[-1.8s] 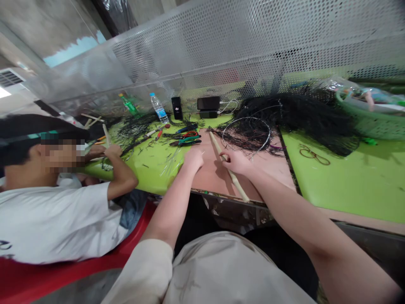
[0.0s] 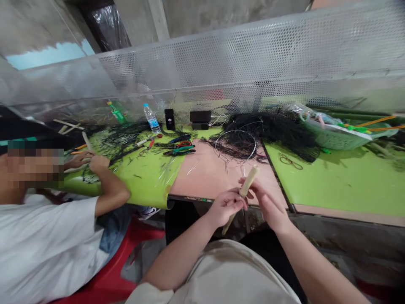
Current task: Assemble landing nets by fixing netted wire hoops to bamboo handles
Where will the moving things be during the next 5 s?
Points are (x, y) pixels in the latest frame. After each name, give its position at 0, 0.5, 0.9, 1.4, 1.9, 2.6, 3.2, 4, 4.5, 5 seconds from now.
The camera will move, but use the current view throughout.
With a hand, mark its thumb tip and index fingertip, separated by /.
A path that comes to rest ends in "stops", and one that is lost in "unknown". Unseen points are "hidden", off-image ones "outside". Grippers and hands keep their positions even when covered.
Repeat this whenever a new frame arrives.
bamboo handle: (240, 200) (226, 198) (222, 197) (236, 172) (235, 137) (239, 137) (245, 132) (235, 123) (248, 120) (233, 135)
wire hoop with black net: (235, 144) (235, 144) (249, 117) (278, 62) (296, 89) (316, 35) (314, 39) (290, 68) (316, 28) (303, 39)
short metal binding wire: (224, 183) (226, 191) (223, 188) (236, 130) (249, 84) (247, 95) (254, 92) (231, 87) (248, 90) (237, 83)
left hand: (243, 202)/(245, 210) (229, 193)/(231, 200) (222, 191)/(224, 197) (240, 157)/(241, 166) (251, 106)/(248, 113) (254, 118)/(255, 127) (259, 121)/(262, 130) (240, 109)/(243, 114) (256, 116)/(260, 124) (246, 112)/(245, 121)
right hand: (260, 191)/(245, 179) (235, 158)/(237, 155) unknown

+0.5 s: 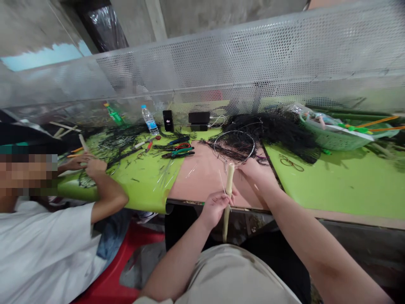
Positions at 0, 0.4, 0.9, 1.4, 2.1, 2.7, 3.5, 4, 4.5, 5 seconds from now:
bamboo handle: (227, 203) (223, 203) (237, 179) (235, 141) (239, 140) (245, 136) (234, 126) (248, 123) (233, 139) (261, 163)
wire hoop with black net: (234, 146) (248, 119) (277, 64) (296, 91) (316, 36) (315, 40) (290, 69) (318, 29) (304, 41) (301, 72)
short metal binding wire: (227, 198) (223, 194) (234, 137) (247, 91) (247, 101) (255, 98) (230, 93) (249, 97) (238, 90) (227, 139)
left hand: (230, 199)/(232, 206) (223, 196)/(225, 202) (241, 164)/(242, 172) (251, 109)/(248, 117) (254, 121)/(255, 130) (260, 125)/(263, 134) (240, 112)/(243, 117) (257, 119)/(260, 127) (246, 115)/(245, 125) (225, 169)/(224, 169)

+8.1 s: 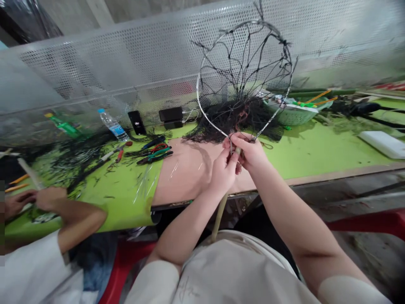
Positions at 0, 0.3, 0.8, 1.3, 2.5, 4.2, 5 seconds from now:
bamboo handle: (225, 195) (224, 195) (222, 194) (222, 195) (223, 193) (216, 167) (216, 167)
wire hoop with black net: (244, 82) (256, 74) (265, 78) (259, 86) (255, 102) (249, 112) (223, 136)
left hand: (239, 150)/(241, 152) (234, 148)/(232, 152) (230, 146)/(231, 154) (230, 150)/(231, 151) (233, 145)/(236, 150) (202, 129)/(200, 123) (230, 153)/(227, 155)
right hand: (230, 136)/(228, 140) (229, 134)/(230, 137) (227, 133)/(223, 135) (225, 134)/(232, 138) (229, 142)/(224, 142) (250, 128)/(249, 130) (246, 142)/(251, 143)

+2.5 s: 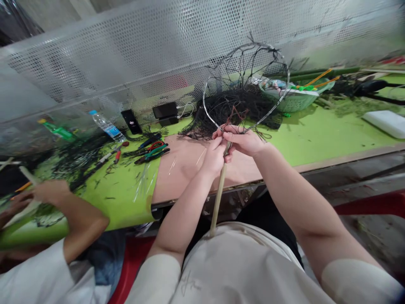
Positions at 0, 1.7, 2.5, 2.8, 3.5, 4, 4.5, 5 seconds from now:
bamboo handle: (221, 187) (214, 163) stops
wire hoop with black net: (246, 89) (242, 100) (219, 129) (218, 130) (215, 125) (213, 117) (218, 131) (217, 131)
left hand: (227, 138)/(231, 142) (196, 123)/(194, 117) (226, 146)/(224, 148) (228, 147)/(225, 148) (228, 137)/(225, 141) (224, 127)/(226, 136) (232, 143)/(230, 148) (232, 146)/(231, 149)
right hand: (222, 135)/(217, 136) (244, 119)/(244, 121) (242, 133)/(247, 134) (236, 152)/(236, 152) (239, 138)/(240, 139) (234, 125)/(236, 127) (235, 145)/(241, 145) (238, 150)/(241, 152)

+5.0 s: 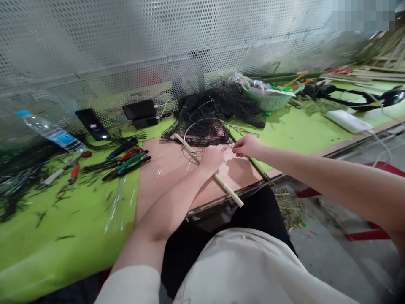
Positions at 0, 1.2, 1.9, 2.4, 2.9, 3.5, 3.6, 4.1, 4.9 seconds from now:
wire hoop with black net: (208, 133) (209, 130) (211, 132) (217, 102) (187, 122) (191, 114) (189, 116) (187, 121) (186, 120)
left hand: (225, 148)/(223, 152) (223, 153)/(223, 152) (227, 150)/(220, 151) (221, 136)/(220, 140) (224, 137)/(231, 131) (228, 140)/(227, 138) (226, 141)/(227, 139) (224, 144)/(225, 144) (224, 145)/(224, 145)
right hand: (231, 152)/(235, 155) (237, 158)/(237, 158) (241, 148)/(244, 151) (245, 143)/(246, 146) (231, 153)/(230, 156) (227, 155)/(229, 161) (228, 156)/(228, 161) (228, 159)/(224, 161) (228, 160)/(224, 163)

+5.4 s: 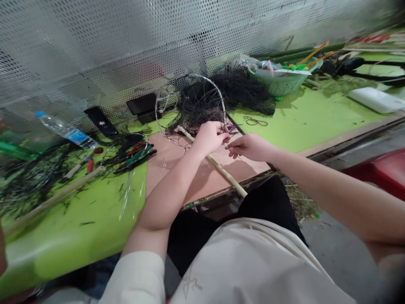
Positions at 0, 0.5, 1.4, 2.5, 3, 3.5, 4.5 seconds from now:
bamboo handle: (213, 161) (213, 161) (213, 161) (213, 161) (214, 158) (220, 173) (208, 186)
wire hoop with black net: (190, 109) (190, 113) (187, 119) (218, 79) (228, 69) outside (172, 63)
left hand: (229, 136)/(229, 135) (226, 136)/(226, 136) (222, 134)/(222, 133) (205, 129)/(198, 133) (204, 118)/(200, 116) (227, 141)/(225, 138) (209, 174)/(200, 164)
right hand: (229, 151)/(228, 156) (232, 156)/(226, 151) (225, 154)/(222, 151) (223, 132)/(222, 131) (227, 128)/(226, 128) (238, 117)/(236, 115) (209, 157)/(201, 159)

